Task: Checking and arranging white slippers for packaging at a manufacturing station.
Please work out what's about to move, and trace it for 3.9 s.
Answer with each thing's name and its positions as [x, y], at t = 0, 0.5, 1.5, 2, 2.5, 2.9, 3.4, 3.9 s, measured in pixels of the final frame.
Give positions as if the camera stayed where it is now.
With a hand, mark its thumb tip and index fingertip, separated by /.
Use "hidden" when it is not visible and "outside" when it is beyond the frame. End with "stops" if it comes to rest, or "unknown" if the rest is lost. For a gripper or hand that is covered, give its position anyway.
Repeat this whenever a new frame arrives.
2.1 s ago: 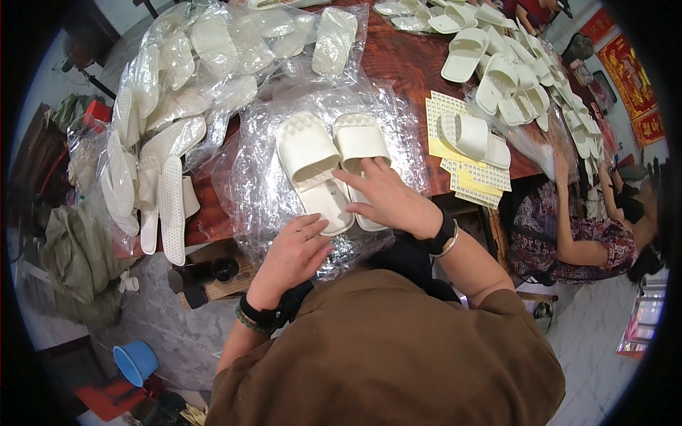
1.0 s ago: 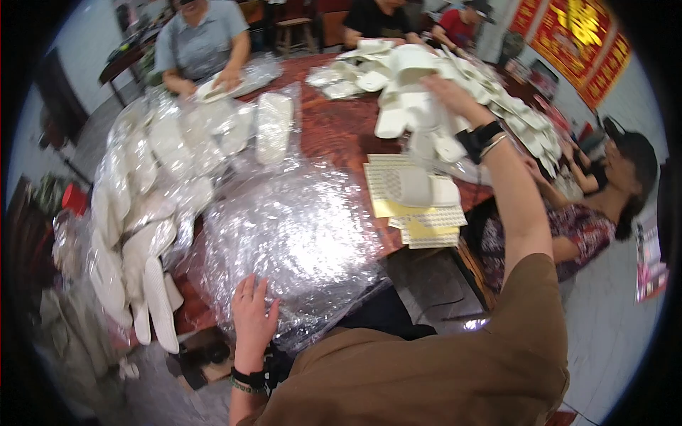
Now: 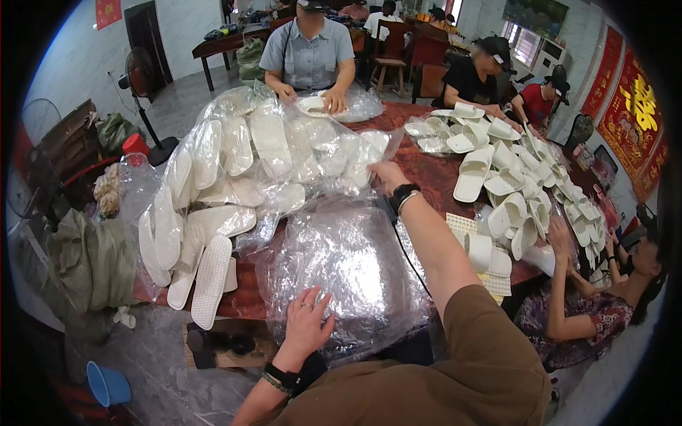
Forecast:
pair of white slippers: [363, 157] [450, 125] [348, 279] [361, 276] [361, 276] [365, 274] [373, 276] [367, 275]
clear plastic bag: [365, 160] [450, 130] [347, 295] [356, 290] [362, 295] [363, 291] [371, 290] [364, 287]
left hand: [332, 317]/[328, 296] [325, 315]/[320, 295] [306, 308]/[303, 292] [293, 296]/[289, 278] [302, 299]/[282, 274] [308, 301]/[284, 270] [303, 299]/[280, 271] [302, 299]/[280, 268]
right hand: [367, 167]/[366, 167] [445, 85]/[444, 87] [406, 374]/[392, 373] [403, 342]/[411, 304] [426, 345]/[406, 318] [393, 336]/[411, 299] [393, 344]/[392, 326] [375, 326]/[372, 312]

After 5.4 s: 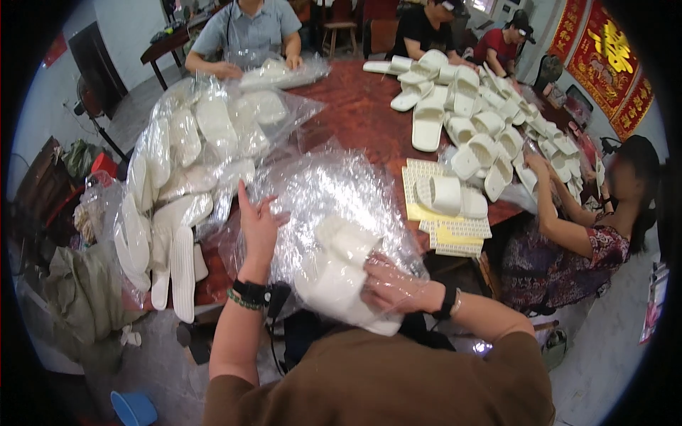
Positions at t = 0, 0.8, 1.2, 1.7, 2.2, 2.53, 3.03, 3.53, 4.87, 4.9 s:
pair of white slippers: [343, 273] [376, 193] [334, 232] [330, 228] stops
left hand: [265, 207]/[239, 183] [274, 224]/[255, 192] [297, 244]/[285, 217] [314, 270]/[308, 241] [341, 284]/[344, 266] [345, 293]/[349, 277] unknown
right hand: [370, 301]/[366, 286] [399, 208]/[389, 202] [329, 253]/[330, 237] [388, 247]/[384, 235] [369, 245]/[367, 238] [361, 239]/[359, 232] [365, 235]/[362, 232] [361, 234]/[360, 230] [364, 267]/[367, 267] [364, 268]/[367, 268]

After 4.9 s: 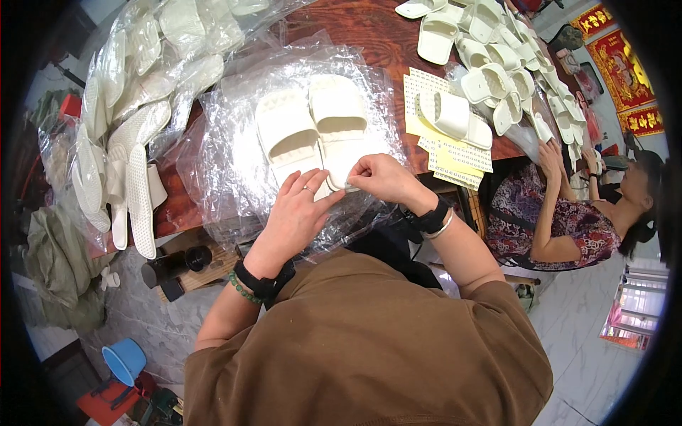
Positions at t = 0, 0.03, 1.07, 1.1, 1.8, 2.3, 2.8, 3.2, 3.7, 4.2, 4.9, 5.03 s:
pair of white slippers: [314, 133] [314, 133] [314, 133] [314, 133] [312, 131] [467, 51] [461, 24] hidden hidden hidden hidden hidden
white slipper: [141, 200] [141, 200] [141, 200] [141, 200] [141, 200] [141, 200] [141, 200] [141, 200] [141, 200] [138, 215] [183, 97] [281, 103]
white slipper: [118, 206] [118, 206] [118, 206] [118, 206] [118, 206] [118, 206] [118, 206] [118, 206] [118, 206] [118, 206] [253, 120] [262, 168]
left hand: [325, 215]/[342, 193] [325, 216]/[342, 194] [324, 215]/[341, 192] [324, 215]/[341, 192] [310, 220]/[288, 168] [301, 219]/[294, 164] [305, 216]/[302, 165] [307, 215]/[306, 163] [313, 212]/[313, 161] [312, 207]/[314, 160] [307, 198]/[296, 161] [292, 190]/[289, 173]
right hand: [350, 181]/[354, 182] [350, 182]/[354, 182] [349, 180]/[363, 173] [349, 182]/[362, 173] [310, 155]/[323, 146] [460, 36]/[462, 46] [425, 48]/[427, 35] [249, 22]/[255, 43] [194, 105]/[209, 88] [152, 157]/[132, 172] [193, 9]/[197, 10] [244, 32]/[247, 32]

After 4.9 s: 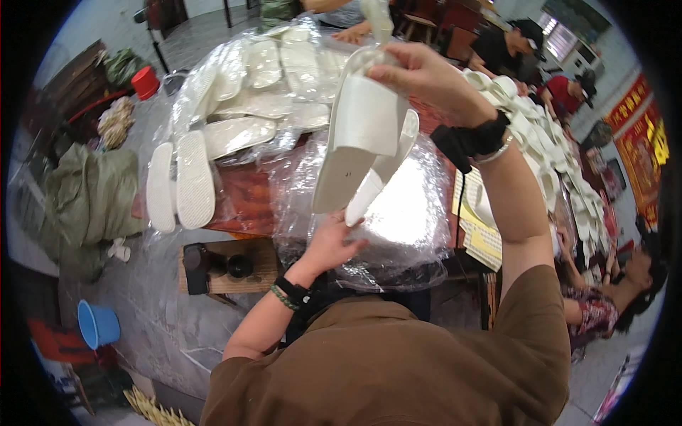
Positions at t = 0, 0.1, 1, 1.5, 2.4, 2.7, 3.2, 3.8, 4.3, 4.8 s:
white slipper: [357, 130] [392, 163] [357, 183] [346, 184] [386, 196] [385, 185] [380, 182] [370, 196] [358, 196] [358, 194]
white slipper: [386, 165] [361, 204] [403, 184] [391, 186] [406, 241] [407, 244] [409, 238] [405, 235] [399, 215] [401, 205]
left hand: [365, 247]/[366, 214] [355, 236]/[356, 223] [322, 200]/[332, 200] [307, 199]/[322, 194] [356, 220]/[347, 230] [366, 221]/[381, 192] [369, 212]/[372, 208] [366, 222]/[363, 185] [373, 259]/[377, 236] [379, 257]/[390, 241]
right hand: [369, 75]/[360, 73] [379, 103]/[373, 102] [398, 134]/[402, 126] [393, 186]/[394, 159] [436, 206]/[433, 200] [438, 204]/[435, 199] [438, 194]/[435, 189] [422, 189]/[422, 185] [400, 165]/[400, 160] [403, 153]/[406, 148]

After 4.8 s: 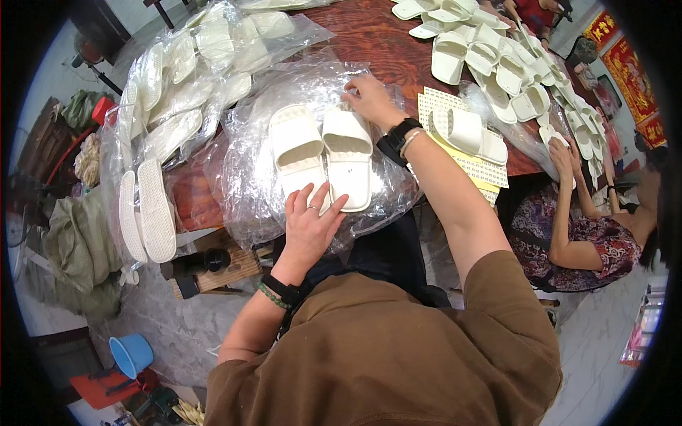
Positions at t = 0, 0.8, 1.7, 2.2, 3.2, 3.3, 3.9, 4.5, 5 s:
right hand: [343, 94]/[347, 88] [357, 173]/[348, 160] [359, 167]/[357, 163] [357, 170]/[356, 166] stops

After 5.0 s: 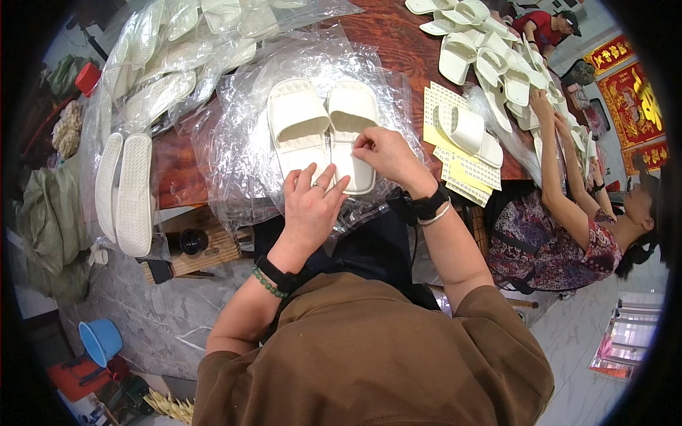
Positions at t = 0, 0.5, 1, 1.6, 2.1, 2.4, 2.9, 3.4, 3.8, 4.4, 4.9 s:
white slipper: [299, 129] [299, 129] [299, 129] [299, 129] [334, 101] [474, 39] hidden hidden hidden hidden hidden
white slipper: [353, 133] [353, 133] [353, 133] [351, 129] [382, 100] [501, 57] hidden hidden hidden hidden hidden
bagged pair of white slippers: [125, 193] [125, 193] [125, 193] [125, 193] [125, 193] [125, 193] [125, 193] [125, 193] [84, 217] [183, 81] outside
left hand: [341, 197]/[347, 178] [342, 197]/[347, 178] [342, 196]/[347, 178] [340, 196]/[346, 176] [316, 184]/[298, 155] [318, 192]/[313, 169] [299, 182]/[307, 161] [189, 227]/[157, 173] [133, 215]/[122, 179] [201, 1]/[204, 5] unknown
right hand: [355, 153]/[359, 147] [360, 176]/[361, 173] [361, 180]/[363, 174] [337, 152]/[332, 124] [364, 123]/[360, 106] [497, 41]/[490, 40] [366, 119]/[351, 87] [326, 162]/[311, 115] [324, 163]/[308, 116] [310, 159]/[293, 121] [321, 131]/[288, 111]

